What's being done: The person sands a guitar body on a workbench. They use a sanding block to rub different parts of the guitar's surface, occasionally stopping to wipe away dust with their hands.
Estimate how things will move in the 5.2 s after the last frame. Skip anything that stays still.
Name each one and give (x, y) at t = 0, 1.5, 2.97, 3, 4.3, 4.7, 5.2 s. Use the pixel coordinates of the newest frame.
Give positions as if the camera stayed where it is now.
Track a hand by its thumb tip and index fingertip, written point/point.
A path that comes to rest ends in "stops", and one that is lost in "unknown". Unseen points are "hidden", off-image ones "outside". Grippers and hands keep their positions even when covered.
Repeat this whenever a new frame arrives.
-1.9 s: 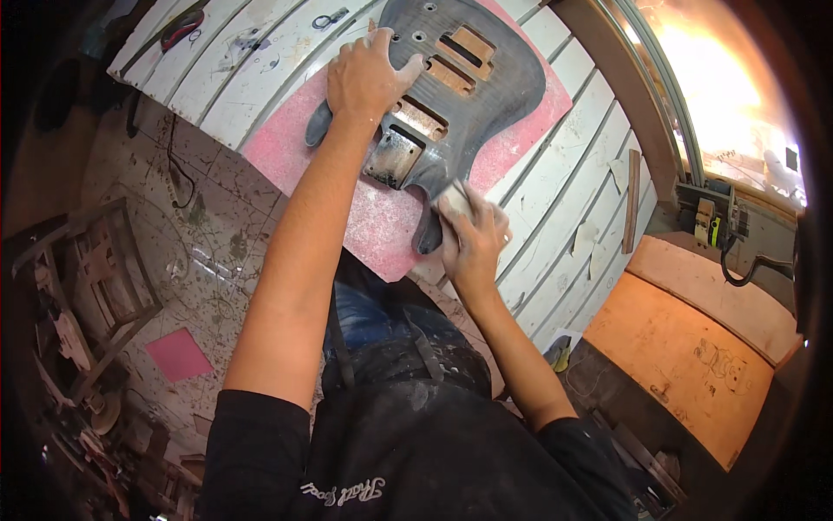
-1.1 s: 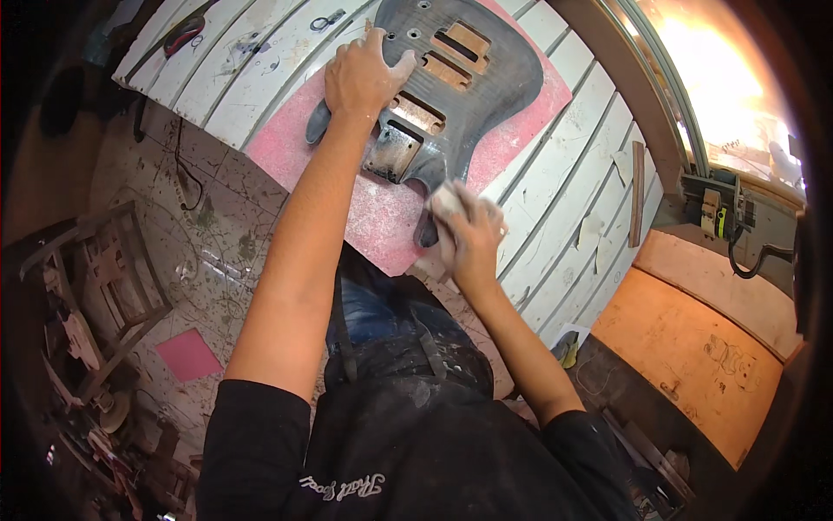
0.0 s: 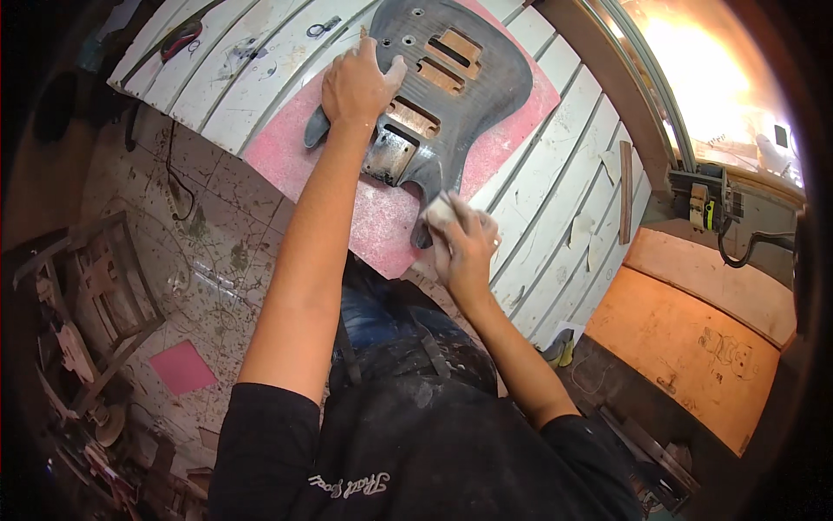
pale sanding block: (439, 214) (422, 163) (438, 204) (432, 218) (507, 214) (503, 215) (445, 209)
left hand: (401, 59)/(370, 43) (398, 58)/(366, 43) (398, 59)/(368, 46) (399, 59)/(368, 46) (433, 259)/(425, 206) (428, 241)/(425, 194) (426, 181)/(407, 107)
right hand: (432, 227)/(427, 210) (423, 192)/(418, 180) (436, 212)/(435, 203) (434, 226)/(433, 218) (498, 226)/(499, 221) (496, 225)/(497, 221) (439, 232)/(441, 222)

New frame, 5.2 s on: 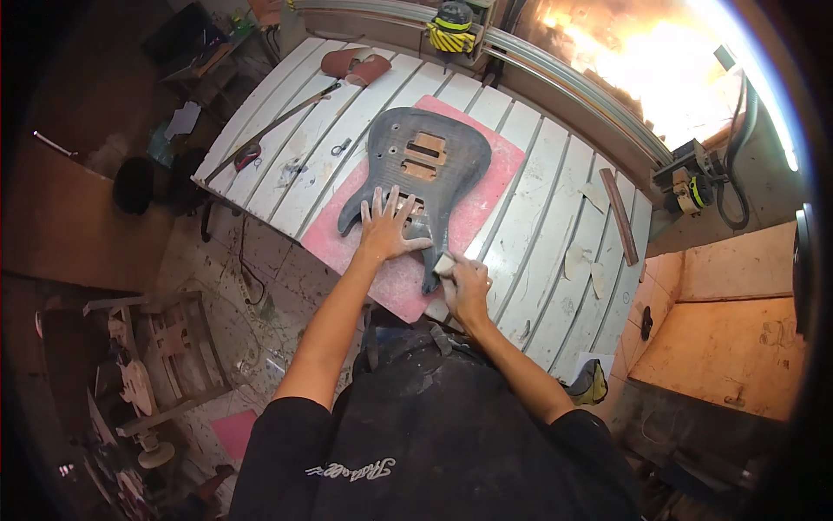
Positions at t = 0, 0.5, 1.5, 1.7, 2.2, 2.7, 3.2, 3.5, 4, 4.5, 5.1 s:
pale sanding block: (445, 266) (450, 266) (443, 277) (442, 280) (446, 271) (443, 278) (443, 278) (439, 288) (458, 262) (442, 288) (451, 268)
left hand: (430, 248)/(409, 197) (430, 268)/(414, 195) unknown
right hand: (444, 285)/(443, 276) (449, 279)/(450, 270) (444, 290)/(446, 283) (440, 293)/(444, 285) (444, 286)/(448, 278) (440, 293)/(444, 286) (444, 290)/(449, 282) (440, 298)/(444, 290) (450, 283)/(455, 275) (443, 300)/(447, 292) (448, 288)/(452, 281)

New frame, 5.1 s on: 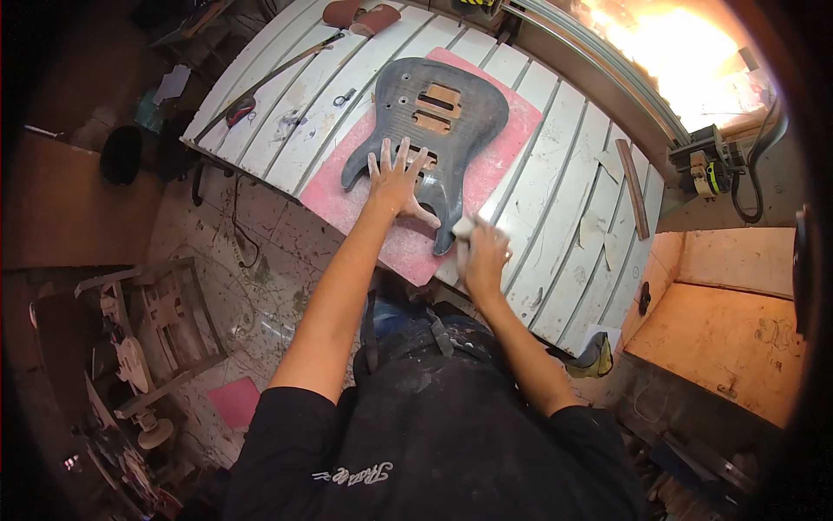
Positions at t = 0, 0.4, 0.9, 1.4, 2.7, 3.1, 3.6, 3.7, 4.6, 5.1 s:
pale sanding block: (463, 228) (457, 237) (448, 239) (449, 224) (504, 254) (496, 252) (481, 255) (483, 256) (450, 244) (453, 243)
right hand: (460, 249)/(465, 241) (454, 254)/(459, 245) (447, 251)/(451, 241) (447, 245)/(452, 231) (500, 266)/(504, 264) (495, 265)/(496, 262) (478, 267)/(480, 266) (479, 267)/(480, 265) (451, 256)/(456, 249) (454, 255)/(459, 248)

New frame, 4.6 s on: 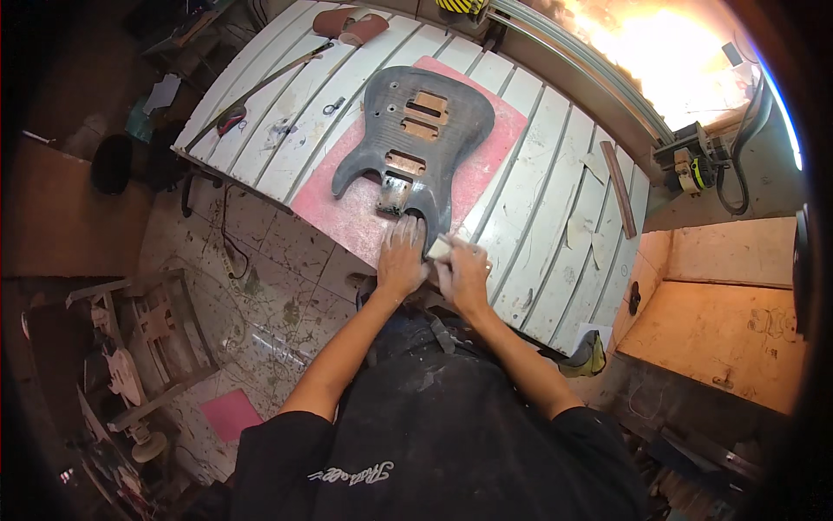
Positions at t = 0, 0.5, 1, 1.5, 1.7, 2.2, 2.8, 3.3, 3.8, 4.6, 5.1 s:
pale sanding block: (440, 249) (443, 248) (453, 233) (450, 240) (445, 246) (442, 229) (439, 230) (434, 268) (477, 253) (417, 227) (439, 202)
left hand: (431, 261)/(419, 220) (433, 261)/(419, 220) (434, 261)/(420, 220) (437, 260)/(420, 220) (435, 261)/(420, 220) (429, 263)/(422, 220) (427, 260)/(423, 219) (427, 265)/(419, 225) (444, 248)/(423, 219) (382, 176)/(365, 162) (388, 134)/(364, 109)
right hand: (441, 261)/(446, 253) (444, 260)/(449, 253) (448, 251)/(455, 244) (451, 251)/(456, 244) (448, 256)/(453, 250) (440, 250)/(444, 236) (439, 246)/(441, 236) (439, 276)/(441, 261) (472, 266)/(476, 262) (414, 239)/(418, 225) (433, 209)/(440, 205)

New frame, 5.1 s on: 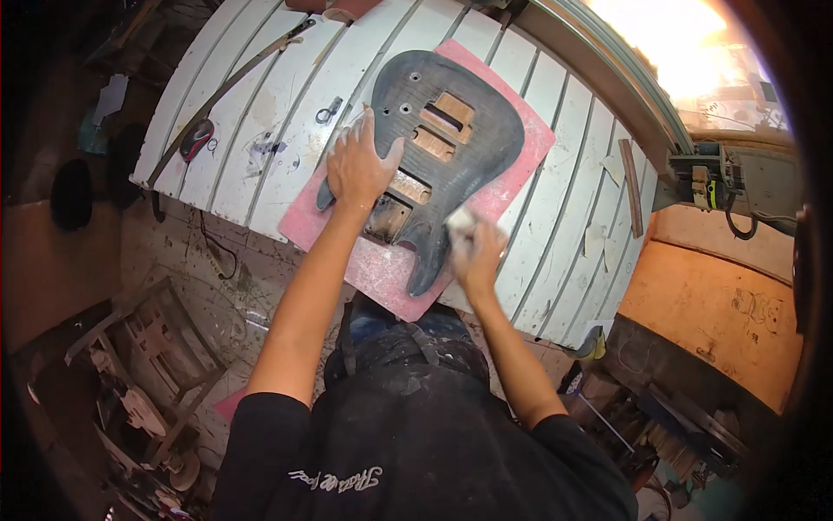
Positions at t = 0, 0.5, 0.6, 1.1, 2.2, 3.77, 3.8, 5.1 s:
pale sanding block: (461, 221) (482, 181) (477, 189) (456, 228) (462, 201) (458, 214) (466, 200) (461, 193)
right hand: (455, 229)/(462, 224) (466, 200)/(477, 189) (464, 208)/(476, 196) (451, 237)/(460, 234) (459, 217)/(460, 202) (458, 229)/(460, 226) (465, 212)/(467, 209) (463, 200)/(467, 189)

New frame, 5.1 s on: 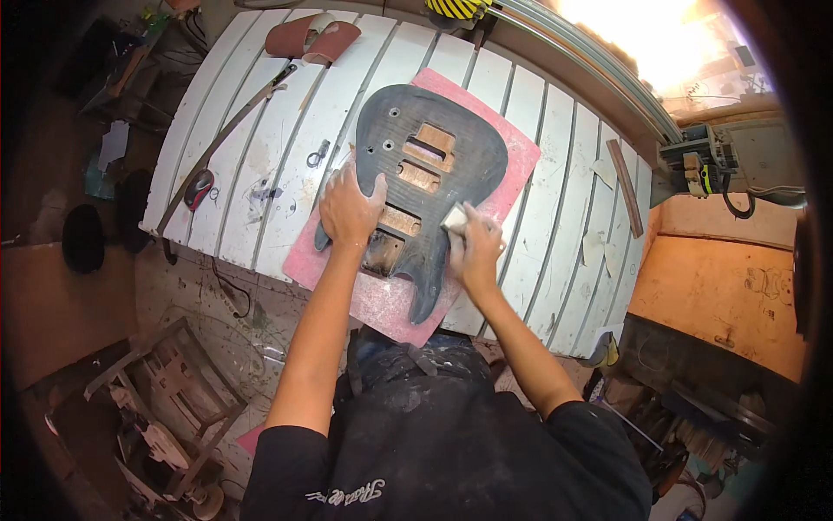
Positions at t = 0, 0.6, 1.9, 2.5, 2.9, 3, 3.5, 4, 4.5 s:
pale sanding block: (456, 220) (477, 163) (425, 217) (428, 225) (421, 233) (401, 267) (417, 245) (444, 207) (429, 256)
right hand: (457, 227)/(461, 215) (468, 179)/(474, 168) (426, 230)/(428, 222) (419, 248)/(424, 242) (415, 257)/(419, 246) (407, 277)/(409, 267) (420, 256)/(424, 249) (435, 231)/(440, 221) (430, 278)/(433, 271)

